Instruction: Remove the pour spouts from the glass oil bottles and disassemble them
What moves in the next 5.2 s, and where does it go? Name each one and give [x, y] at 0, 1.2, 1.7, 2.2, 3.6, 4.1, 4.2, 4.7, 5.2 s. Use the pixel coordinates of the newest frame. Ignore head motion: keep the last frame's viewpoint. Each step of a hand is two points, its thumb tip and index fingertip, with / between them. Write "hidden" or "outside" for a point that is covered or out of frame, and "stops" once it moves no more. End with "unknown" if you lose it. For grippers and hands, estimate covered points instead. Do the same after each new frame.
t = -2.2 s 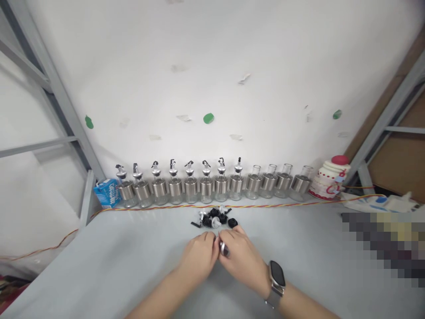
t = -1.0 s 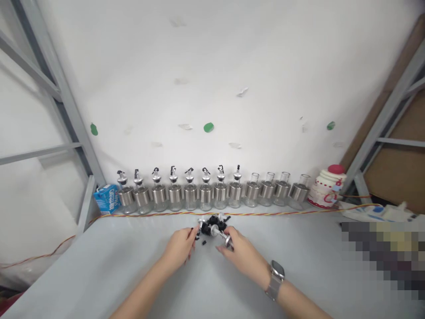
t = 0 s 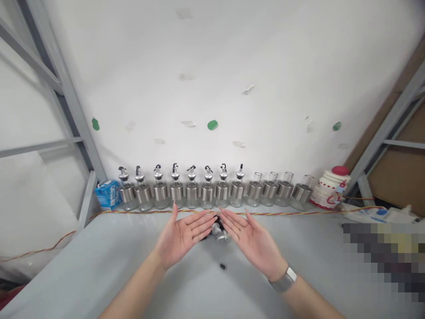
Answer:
glass oil bottle with steel sleeve: [238, 191] [238, 191] [238, 191] [238, 191] [206, 242] [212, 246] [214, 247] [216, 259] [210, 248]
silver pour spout with black lever: [240, 172] [240, 172] [240, 172] [240, 172] [222, 204] [240, 218] [242, 219] [239, 216] [235, 214]
black rubber stopper: hidden hidden hidden hidden [217, 215] [223, 221] [225, 222] [232, 228] hidden
left hand: [183, 206]/[210, 213] [201, 239]/[209, 239] unknown
right hand: [248, 210]/[226, 211] [229, 231]/[218, 212] [213, 244]/[210, 221] [213, 240]/[209, 218] [213, 220]/[212, 213] [228, 216]/[235, 221] [228, 216]/[237, 222] [234, 221]/[233, 218] [228, 215]/[228, 219]

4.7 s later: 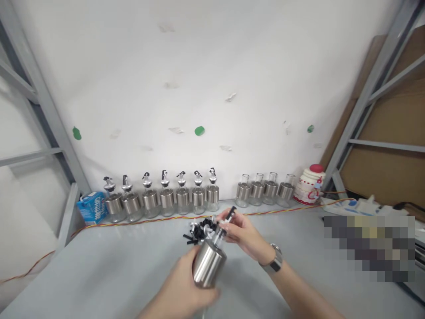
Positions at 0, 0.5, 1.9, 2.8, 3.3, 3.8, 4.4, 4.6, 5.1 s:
glass oil bottle with steel sleeve: [208, 264] [202, 254] [203, 254] [206, 261] [210, 284] [207, 265] [206, 263] [209, 266] [208, 282]
silver pour spout with black lever: [228, 219] [224, 217] [224, 219] [225, 219] [237, 228] [226, 219] [227, 218] [229, 218] [235, 227]
black rubber stopper: [221, 231] hidden hidden hidden [230, 245] [219, 232] [219, 231] [222, 232] [228, 241]
left hand: [212, 289]/[209, 254] [199, 271]/[200, 246] [196, 274]/[195, 248] [205, 277]/[203, 253] outside/[216, 274] [211, 286]/[209, 260] [209, 282]/[207, 256] [214, 289]/[211, 263] outside/[222, 291]
right hand: [222, 224]/[222, 221] [217, 218]/[218, 223] [214, 220]/[221, 232] [216, 221]/[218, 228] [235, 240]/[219, 230] [217, 222]/[219, 225] [218, 219]/[216, 226] [219, 220]/[220, 228] [237, 233]/[223, 226]

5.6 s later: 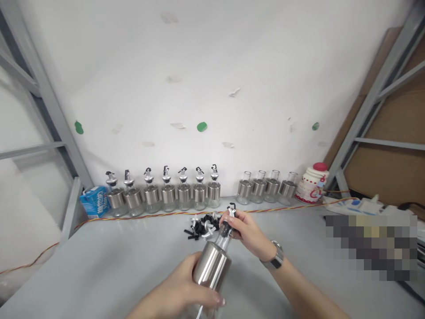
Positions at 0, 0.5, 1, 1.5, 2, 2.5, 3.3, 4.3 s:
glass oil bottle with steel sleeve: [211, 268] [193, 242] [188, 234] [204, 249] [210, 267] [200, 245] [207, 265] [197, 240]
silver pour spout with black lever: [230, 214] [216, 234] [213, 248] stops
black rubber stopper: [226, 229] [194, 200] [193, 202] [220, 230] [227, 238] [220, 230] [226, 231] [218, 223]
left hand: [218, 301]/[217, 263] [201, 252]/[205, 243] [196, 241]/[189, 226] [195, 266]/[199, 236] [220, 302]/[216, 262] [187, 259]/[195, 233] [216, 296]/[210, 257] [191, 253]/[193, 228]
right hand: [224, 218]/[222, 222] [216, 238]/[219, 231] [222, 216]/[225, 226] [219, 219]/[230, 236] [225, 223]/[239, 237] [217, 219]/[225, 232] [225, 218]/[224, 231] [218, 218]/[220, 229]

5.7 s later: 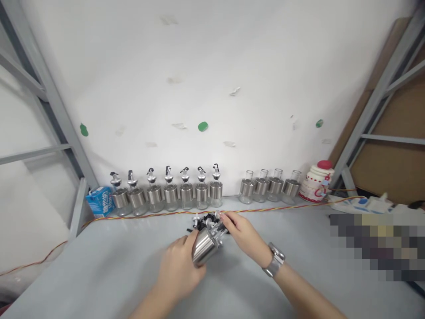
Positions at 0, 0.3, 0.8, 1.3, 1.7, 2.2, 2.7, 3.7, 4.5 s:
glass oil bottle with steel sleeve: [205, 247] [211, 263] [208, 257] [212, 261] [215, 268] [214, 268] [197, 246] [205, 239] [235, 191]
black rubber stopper: [222, 226] [226, 228] [219, 224] [226, 228] [230, 229] [230, 223] [229, 225] hidden [232, 241]
left hand: [197, 262]/[200, 234] [217, 286]/[215, 260] [215, 276]/[210, 251] [220, 290]/[215, 264] [227, 296]/[220, 262] [222, 290]/[218, 261] [216, 255]/[207, 238] [204, 252]/[191, 220] [202, 253]/[205, 243]
right hand: [222, 215]/[219, 223] [226, 214]/[221, 228] [221, 215]/[222, 228] [222, 213]/[231, 230] [226, 210]/[223, 231] [229, 212]/[223, 223] [228, 211]/[230, 228] [204, 251]/[205, 221] [231, 190]/[240, 183]

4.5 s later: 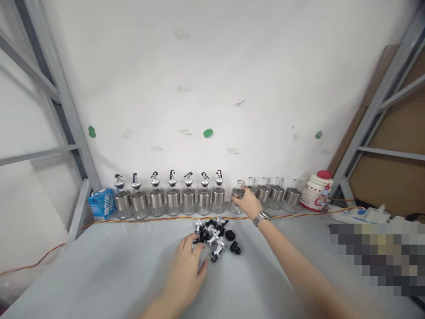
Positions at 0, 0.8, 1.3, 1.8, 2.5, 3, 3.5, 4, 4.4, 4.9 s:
silver pour spout with black lever: [217, 251] [217, 251] [216, 245] [214, 243] [211, 243] [215, 247] [218, 252] [217, 259] [219, 260] [219, 254]
left hand: [205, 260]/[208, 249] [204, 259]/[209, 258] [200, 254]/[205, 248] [210, 253]/[207, 252] [204, 244]/[208, 257] [212, 259]/[211, 259] [213, 260]/[213, 255] [213, 264]/[214, 269] [213, 263]/[213, 268] [211, 256]/[211, 271]
right hand: [233, 196]/[243, 189] [233, 211]/[233, 206] [222, 243]/[217, 244] [218, 248]/[210, 239] [217, 237]/[212, 237] [217, 231]/[219, 247] [218, 238]/[219, 248] [215, 242]/[220, 259] [215, 242]/[223, 258] [215, 239]/[220, 255]

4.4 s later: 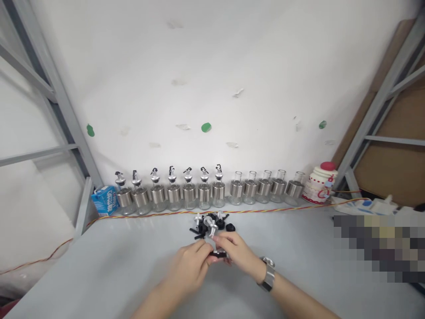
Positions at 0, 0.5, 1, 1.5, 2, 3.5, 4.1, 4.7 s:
silver pour spout with black lever: [218, 253] [218, 247] [224, 253] [221, 254] [221, 254] [219, 283] [225, 278] [237, 222]
left hand: [212, 256]/[213, 261] [210, 250]/[211, 263] [218, 255]/[213, 271] [220, 254]/[210, 273] [218, 257]/[212, 276] [215, 302]/outside [220, 290]/[224, 306] [193, 240]/[210, 223]
right hand: [214, 235]/[222, 250] [214, 232]/[219, 248] [219, 235]/[226, 251] [221, 237]/[233, 251] [219, 238]/[231, 254] [218, 283]/[228, 285] [223, 268]/[230, 274] [233, 213]/[236, 224]

